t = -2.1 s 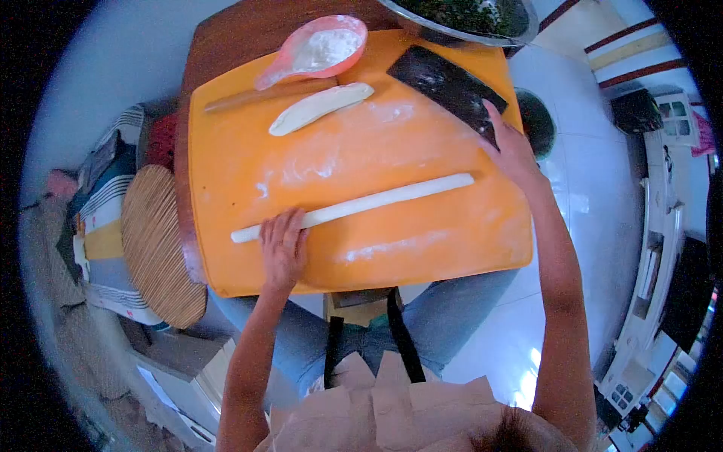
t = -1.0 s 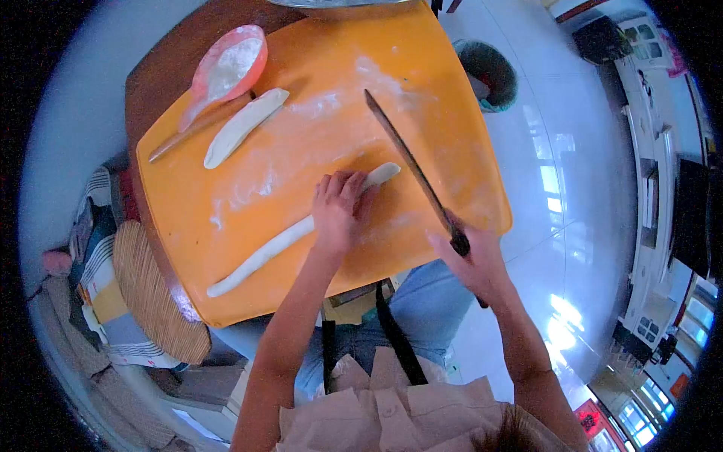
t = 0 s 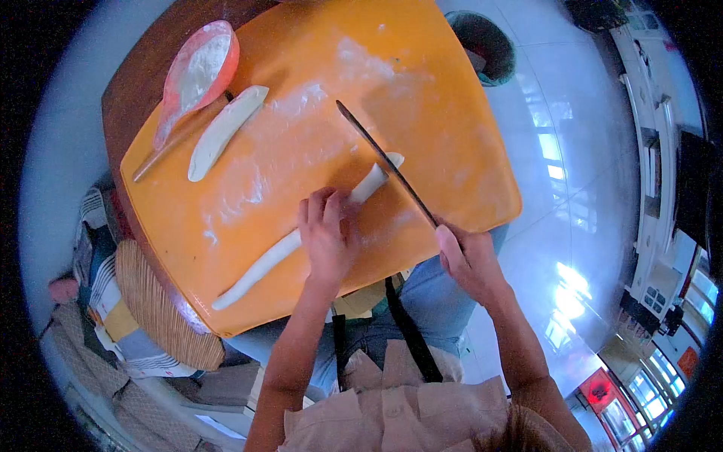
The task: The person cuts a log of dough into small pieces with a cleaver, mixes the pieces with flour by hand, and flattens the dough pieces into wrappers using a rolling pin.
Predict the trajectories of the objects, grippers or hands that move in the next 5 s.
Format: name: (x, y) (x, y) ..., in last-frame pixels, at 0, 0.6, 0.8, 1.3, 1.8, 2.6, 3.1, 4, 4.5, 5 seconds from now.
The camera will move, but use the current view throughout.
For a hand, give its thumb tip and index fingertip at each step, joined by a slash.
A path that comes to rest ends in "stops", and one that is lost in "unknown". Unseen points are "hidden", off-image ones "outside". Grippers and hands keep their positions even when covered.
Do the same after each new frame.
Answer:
dark metal cleaver: (393, 167) (370, 196) (369, 188) (347, 202) (364, 186) (345, 207) (325, 225) (354, 217) (364, 190) (342, 213)
long thin dough log: (300, 235) (306, 239) (302, 240) (290, 243) (287, 246) (289, 258) (276, 259) (311, 259) (308, 255) (299, 254)
left hand: (347, 210)/(344, 193) (360, 222)/(353, 203) (352, 219)/(345, 203) (342, 215)/(337, 200) (328, 230)/(319, 213) (331, 240)/(322, 227) (321, 235)/(313, 221) (356, 235)/(351, 224) (341, 235)/(329, 224) (335, 227)/(326, 215)
right hand: (439, 233)/(430, 214) (418, 259)/(418, 238) (417, 245)/(413, 228) (393, 272)/(400, 242) (409, 249)/(404, 235) (393, 269)/(394, 249) (367, 293)/(373, 264) (409, 283)/(415, 251) (415, 248)/(412, 235) (397, 274)/(397, 253)

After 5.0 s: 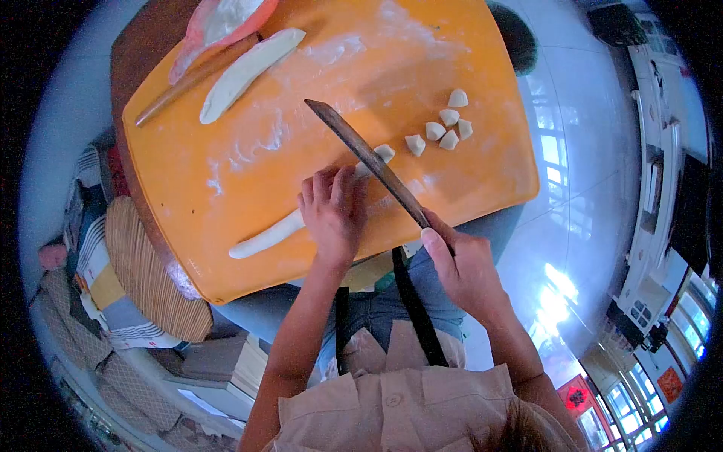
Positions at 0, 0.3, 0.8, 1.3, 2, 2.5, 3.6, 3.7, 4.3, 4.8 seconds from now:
dark metal cleaver: (373, 164) (376, 157) (367, 190) (387, 161) (354, 175) (369, 189) (352, 179) (355, 172) (353, 205) (398, 160)
long thin dough log: (315, 209) (314, 211) (316, 230) (306, 227) (302, 225) (332, 226) (316, 220) (317, 219) (320, 234) (330, 219)
left hand: (357, 184)/(351, 168) (347, 190)/(337, 170) (354, 216)/(350, 203) (343, 208)/(333, 191) (327, 220)/(317, 199) (366, 210)/(360, 195) (347, 199)/(335, 181) (342, 204)/(328, 188) (347, 225)/(336, 214) (353, 218)/(349, 195)
right hand: (429, 233)/(426, 214) (428, 218)/(426, 202) (415, 262)/(417, 236) (427, 232)/(422, 223) (402, 235)/(402, 219) (426, 260)/(427, 229) (401, 242)/(403, 220) (406, 235)/(406, 221) (401, 275)/(405, 243) (436, 231)/(433, 223)

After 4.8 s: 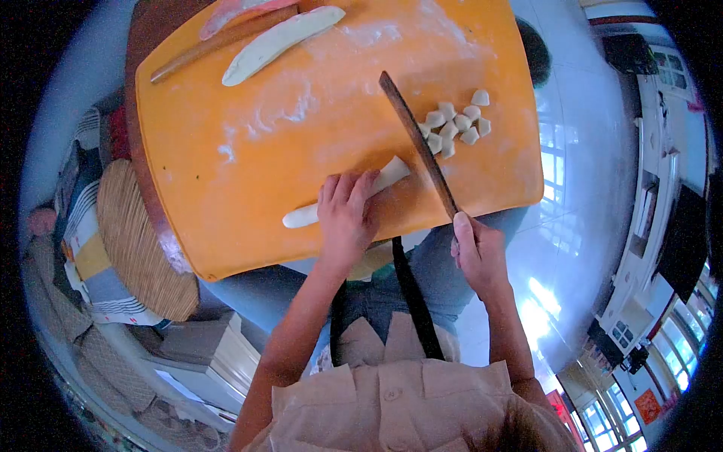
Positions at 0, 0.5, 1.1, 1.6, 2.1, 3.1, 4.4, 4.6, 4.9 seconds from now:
dark metal cleaver: (423, 147) (390, 167) (390, 188) (385, 180) (363, 185) (359, 202) (373, 164) (378, 172) (366, 199)
long thin dough log: (348, 198) (348, 192) (352, 207) (352, 206) (339, 199) (344, 218) (353, 188) (352, 204) (356, 206)
left hand: (370, 200)/(371, 175) (374, 179)/(370, 162) (372, 209)/(367, 189) (370, 209)/(366, 188) (360, 198)/(350, 179) (358, 224)/(349, 208) (354, 196)/(343, 175) (353, 215)/(347, 197) (359, 218)/(355, 205)
right hand: (454, 218)/(448, 212) (437, 238)/(438, 213) (437, 264)/(438, 234) (425, 246)/(428, 225) (421, 254)/(418, 230) (404, 272)/(411, 239) (421, 228)/(420, 215) (422, 251)/(420, 230) (412, 271)/(418, 240)

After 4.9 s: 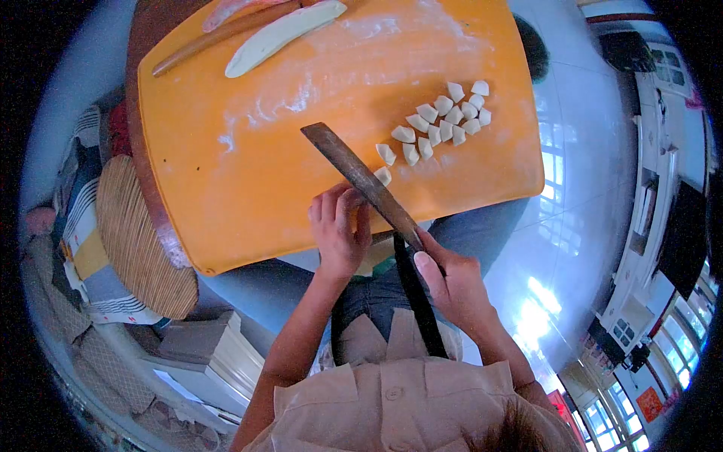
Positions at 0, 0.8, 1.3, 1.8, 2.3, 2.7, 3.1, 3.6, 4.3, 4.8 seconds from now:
dark metal cleaver: (367, 185) (340, 185) (360, 164) (342, 195) (343, 179) (323, 199) (338, 189) (321, 222) (340, 184) (322, 192)
long thin dough log: (357, 194) (338, 190) (340, 199) (345, 205) (331, 201) (328, 203) (333, 214) (338, 214) (336, 182) (326, 191)
left hand: (359, 207)/(356, 193) (340, 200)/(334, 181) (340, 207)/(330, 192) (350, 220)/(343, 206) (329, 215)/(315, 201) (330, 216)/(315, 202) (332, 229)/(320, 216) (337, 236)/(325, 224) (331, 197)/(320, 184) (331, 205)/(318, 191)
right hand: (414, 257)/(420, 228) (396, 255)/(402, 224) (410, 232)/(404, 214) (395, 260)/(400, 236) (395, 254)/(393, 232) (377, 264)/(382, 233) (395, 255)/(394, 239) (377, 285)/(384, 250) (405, 254)/(402, 232) (380, 256)/(390, 224)

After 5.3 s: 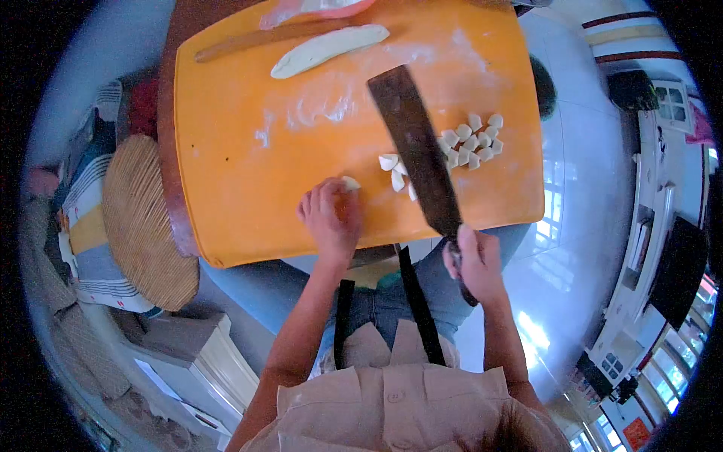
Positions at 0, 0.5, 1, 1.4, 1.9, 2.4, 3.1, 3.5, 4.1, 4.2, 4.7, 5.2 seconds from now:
dark metal cleaver: (420, 158) (509, 76) (483, 56) stops
bunch of small dough pieces: (454, 149) (451, 148) (420, 151) (346, 150) (352, 131) (353, 138) (361, 140) (381, 127) (381, 128) (384, 123) (376, 125) (377, 121)
left hand: (352, 197)/(337, 182) (438, 201)/(441, 162) (481, 146)/(488, 126) (366, 177)/(320, 130) (331, 107)/(302, 78) (327, 151)/(297, 122) (310, 149)/(299, 125) (380, 134)/(356, 92) (348, 147)/(348, 126) (348, 154)/(348, 138) (367, 134)/(362, 109) (367, 118)/(365, 115)
right hand: (457, 224)/(455, 256) (514, 126)/(535, 105) (505, 104)/(518, 89) (424, 104)/(432, 84) (381, 155)/(411, 115) (330, 4)/outside (372, 132)/(363, 104) (424, 144)/(436, 107) (400, 159)/(406, 131) (397, 142)/(401, 110) (389, 139)/(380, 106) (371, 131)/(367, 109)

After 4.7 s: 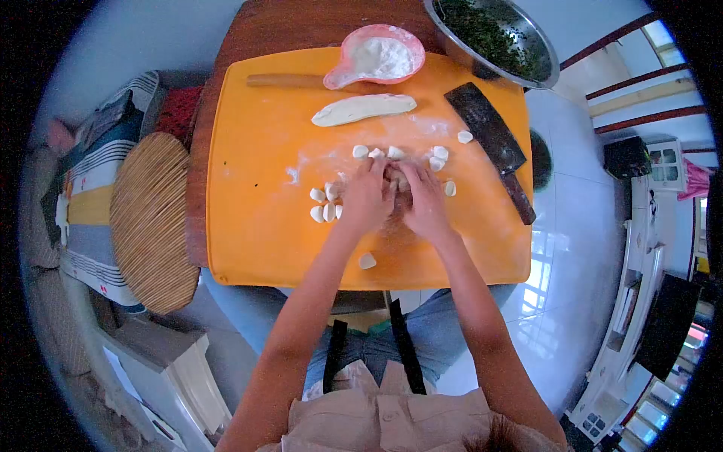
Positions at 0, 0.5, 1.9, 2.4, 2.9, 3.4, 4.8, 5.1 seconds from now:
wooden rolling pin: (319, 81) (319, 81) (319, 81) (319, 81) (319, 81) (319, 81) (312, 93) (310, 101)
bunch of small dough pieces: (391, 183) (394, 179) (387, 188) (388, 185) (389, 180) (361, 176) (409, 140) (401, 142)
left hand: (386, 190)/(386, 167) (390, 176)/(388, 172) (328, 219)/(320, 206) (327, 210)/(322, 192) (370, 222)/(375, 206) (342, 179)/(330, 155) (301, 106)/(297, 85) (300, 112)/(294, 97)
right hand: (404, 196)/(401, 167) (391, 187)/(390, 168) (360, 208)/(363, 191) (399, 243)/(385, 225) (395, 227)/(389, 207) (368, 182)/(386, 141) (399, 194)/(415, 157) (354, 197)/(342, 165)

